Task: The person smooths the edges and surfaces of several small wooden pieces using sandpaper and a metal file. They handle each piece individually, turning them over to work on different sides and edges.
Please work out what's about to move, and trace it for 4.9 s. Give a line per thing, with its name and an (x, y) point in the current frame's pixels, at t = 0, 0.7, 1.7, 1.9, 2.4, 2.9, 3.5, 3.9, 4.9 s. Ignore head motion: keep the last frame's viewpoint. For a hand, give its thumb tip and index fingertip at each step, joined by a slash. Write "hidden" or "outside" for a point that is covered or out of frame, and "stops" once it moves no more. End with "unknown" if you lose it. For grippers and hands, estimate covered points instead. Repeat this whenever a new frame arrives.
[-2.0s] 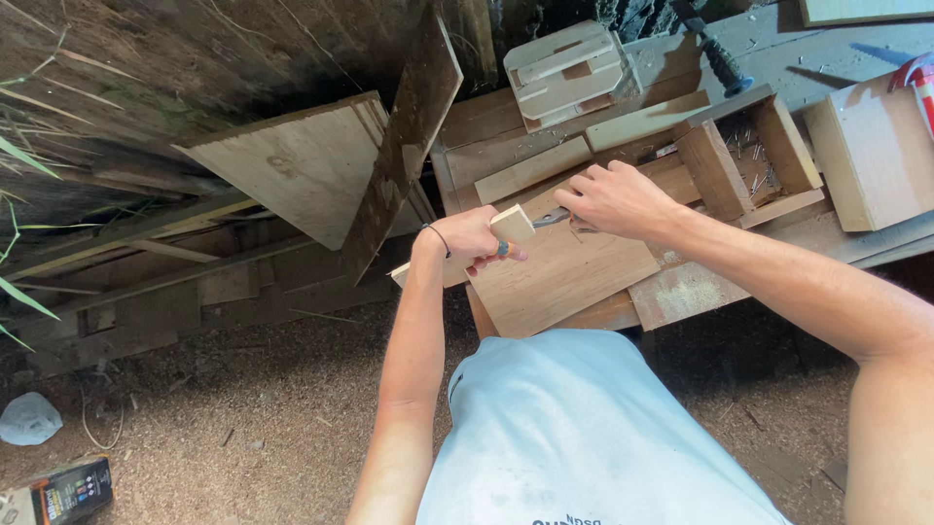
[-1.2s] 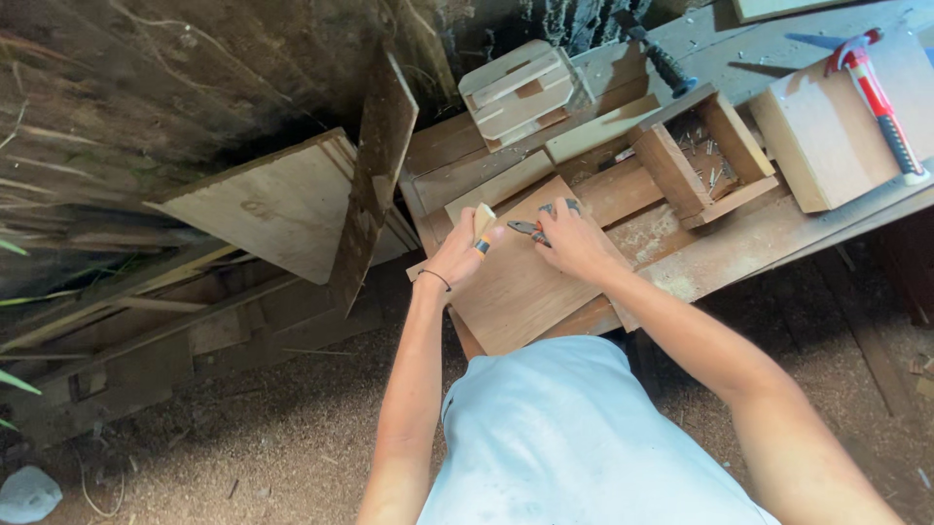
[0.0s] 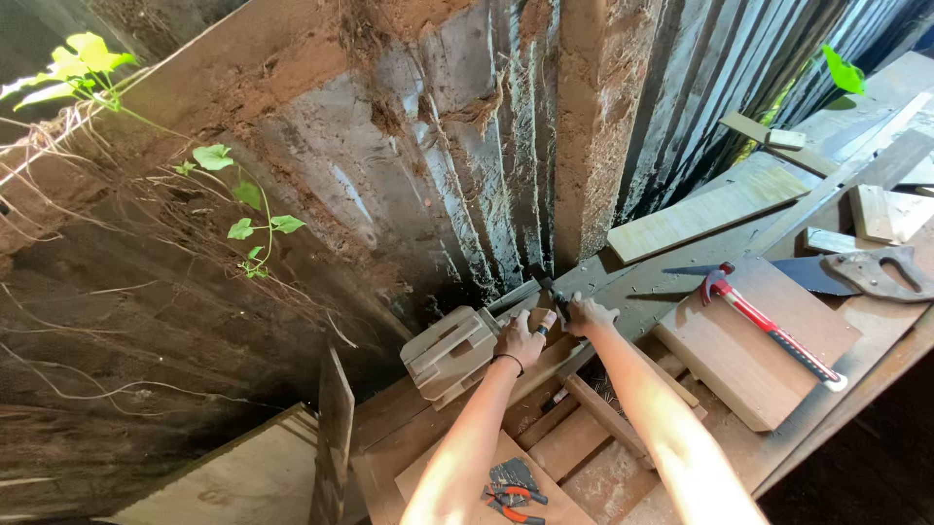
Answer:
small light wooden strip: (534, 324) (477, 371) outside outside outside outside outside outside outside
flat metal file with black and teal handle: (559, 299) (558, 340) outside outside outside outside outside outside outside
left hand: (553, 314)/(530, 313) (504, 368)/(485, 348) outside/(394, 520) outside outside outside outside outside/(382, 515) outside
right hand: (561, 325)/(577, 301) (546, 356)/(555, 328) outside outside outside outside/(441, 492) outside/(454, 513) outside outside/(449, 524)

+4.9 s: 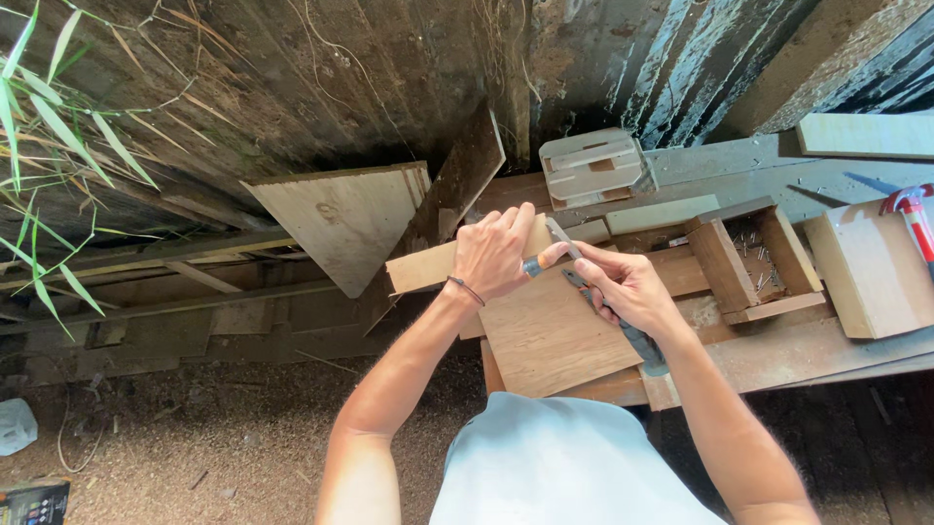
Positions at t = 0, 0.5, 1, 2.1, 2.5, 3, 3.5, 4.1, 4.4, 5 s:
small light wooden strip: (467, 257) (462, 259) (470, 263) (459, 261) (475, 272) (481, 261) (493, 275) (490, 274) (472, 272) (478, 275)
flat metal file with black and teal handle: (604, 295) (590, 301) (598, 307) (590, 297) (602, 262) (597, 306) (591, 292) (598, 278) (603, 291) (598, 270)
left hand: (567, 247)/(523, 219) (559, 237)/(524, 218) (567, 253)/(526, 226) (558, 262)/(518, 229) (572, 285)/(536, 239) (540, 255)/(516, 219) (562, 278)/(536, 240) (562, 271)/(538, 231) (540, 253)/(515, 220) (545, 250)/(512, 217)
right hand: (580, 265)/(569, 247) (564, 262)/(558, 244) (574, 270)/(562, 255) (568, 266)/(557, 250) (613, 210)/(589, 203) (570, 277)/(566, 251) (567, 265)/(565, 236) (577, 246)/(573, 220) (579, 284)/(580, 252) (575, 258)/(588, 226)

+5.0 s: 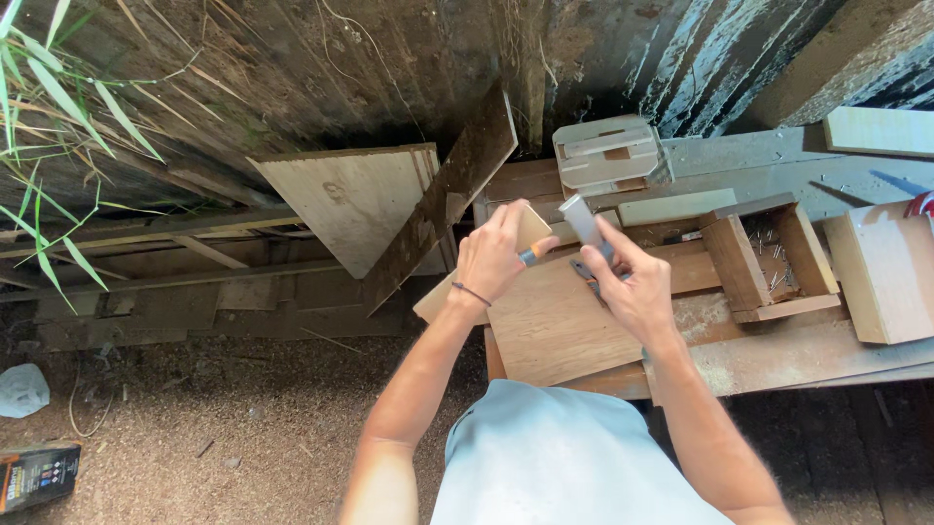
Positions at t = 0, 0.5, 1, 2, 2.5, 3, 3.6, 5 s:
small light wooden strip: (485, 262) (518, 262) (516, 273) (507, 278) (493, 258) (541, 211) (517, 240) (499, 262)
flat metal file with black and teal handle: (609, 262) (580, 280) (584, 279) (578, 246) (591, 252) (600, 233) (604, 270) (621, 273)
left hand: (555, 240)/(522, 203) (530, 220)/(528, 204) (533, 232)/(525, 207) (539, 250)/(532, 225) (489, 218)/(486, 206) (509, 257)/(495, 227) (533, 258)/(513, 224) (555, 249)/(531, 217)
right hand: (586, 250)/(600, 216) (556, 270)/(563, 230) (561, 266)/(570, 227) (557, 231)/(565, 195) (571, 222)/(586, 190) (581, 196)/(605, 175) (571, 250)/(576, 227) (586, 269)/(592, 231)

